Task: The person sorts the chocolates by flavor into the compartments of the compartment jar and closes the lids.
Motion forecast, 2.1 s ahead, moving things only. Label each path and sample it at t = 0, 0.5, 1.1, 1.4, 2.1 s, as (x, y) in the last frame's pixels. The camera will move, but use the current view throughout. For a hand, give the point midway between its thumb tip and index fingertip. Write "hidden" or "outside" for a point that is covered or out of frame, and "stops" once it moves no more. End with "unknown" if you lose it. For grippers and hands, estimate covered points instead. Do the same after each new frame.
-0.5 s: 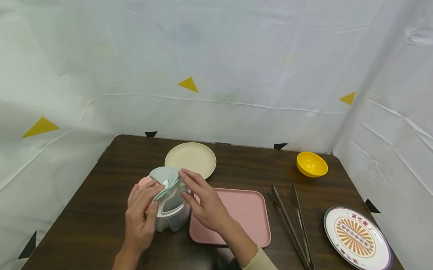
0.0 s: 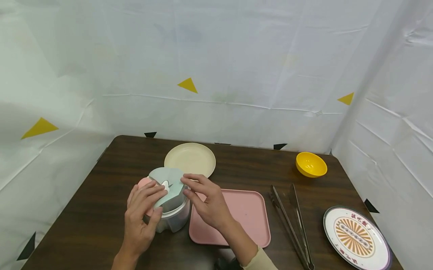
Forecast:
right hand: (187, 183) (189, 186) (188, 190) stops

